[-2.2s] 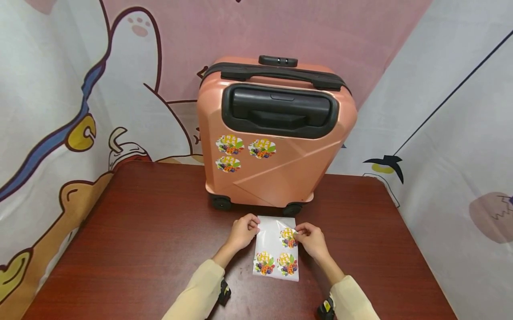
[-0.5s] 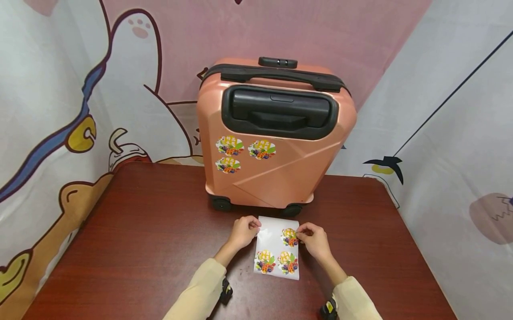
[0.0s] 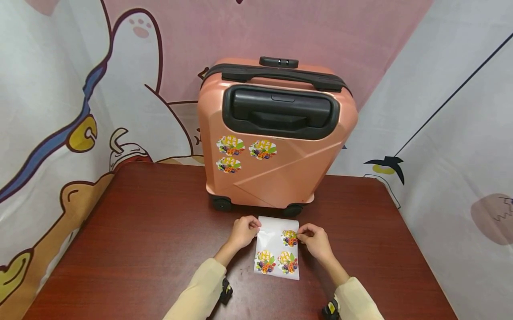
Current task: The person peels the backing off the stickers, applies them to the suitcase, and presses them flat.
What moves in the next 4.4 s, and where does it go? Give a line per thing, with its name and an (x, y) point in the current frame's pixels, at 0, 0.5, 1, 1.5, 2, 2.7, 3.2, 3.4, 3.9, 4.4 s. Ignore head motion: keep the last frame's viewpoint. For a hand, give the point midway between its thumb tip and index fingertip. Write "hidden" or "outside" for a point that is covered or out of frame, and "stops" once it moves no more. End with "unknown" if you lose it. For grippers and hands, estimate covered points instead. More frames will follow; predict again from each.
colorful fruit sticker: (290, 238) (290, 239) (291, 240) (291, 240) (294, 239) (296, 234) (291, 227) (285, 225) (273, 223) (269, 217)
left hand: (265, 228) (265, 229) (265, 229) (265, 229) (265, 229) (265, 230) (263, 224) (266, 222) (270, 222) (267, 216)
right hand: (304, 235) (305, 238) (305, 238) (306, 238) (309, 238) (312, 235) (307, 227) (300, 225) (287, 223) (283, 219)

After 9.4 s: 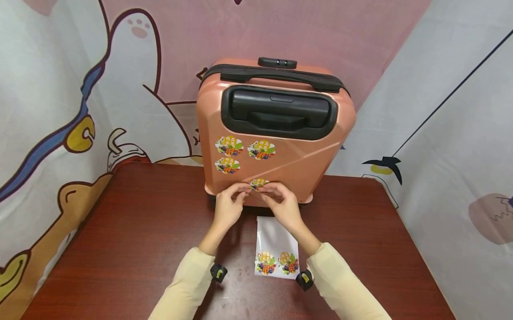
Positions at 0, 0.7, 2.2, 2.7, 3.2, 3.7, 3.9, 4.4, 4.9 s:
left hand: (253, 191) (252, 190) (253, 190) (253, 190) (253, 191) (254, 195) (257, 199) (259, 213) (261, 230)
right hand: (268, 193) (266, 196) (274, 195) (279, 190) (281, 189) (287, 195) (289, 199) (295, 215) (304, 232)

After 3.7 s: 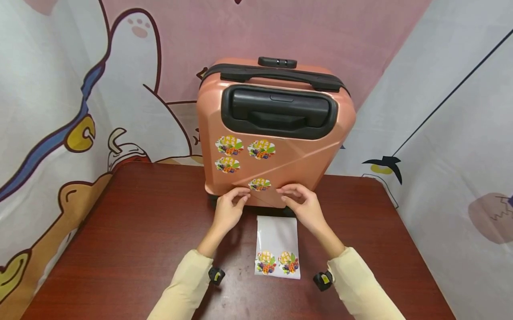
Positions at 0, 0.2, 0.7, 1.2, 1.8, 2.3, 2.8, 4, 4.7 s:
white sticker backing sheet: (277, 247) (277, 247) (277, 247) (277, 247) (277, 247) (277, 248) (276, 244) (278, 238) (276, 236)
left hand: (254, 195) (257, 198) (259, 213) (261, 229) (262, 239) (262, 244) (262, 237) (264, 234) (265, 234)
right hand: (287, 195) (289, 199) (295, 214) (304, 231) (306, 245) (304, 250) (305, 244) (306, 234) (292, 234)

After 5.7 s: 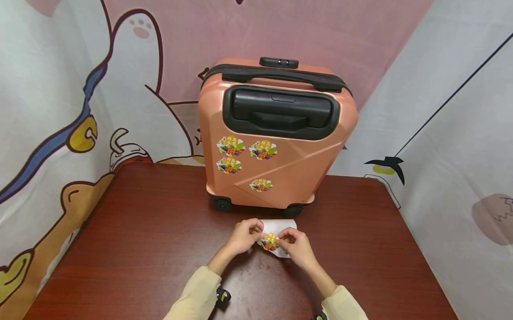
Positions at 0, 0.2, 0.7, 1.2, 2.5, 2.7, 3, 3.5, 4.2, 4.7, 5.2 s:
colorful fruit sticker: (269, 241) (269, 241) (272, 243) (272, 244) (274, 247) (276, 247) (276, 245) (276, 238) (276, 232) (279, 217) (282, 204)
left hand: (269, 234) (269, 233) (270, 231) (270, 232) (267, 236) (266, 235) (266, 230) (271, 234) (270, 227) (273, 215) (276, 202)
right hand: (283, 242) (284, 242) (285, 243) (286, 245) (288, 247) (289, 247) (289, 244) (289, 239) (290, 232) (291, 219) (293, 205)

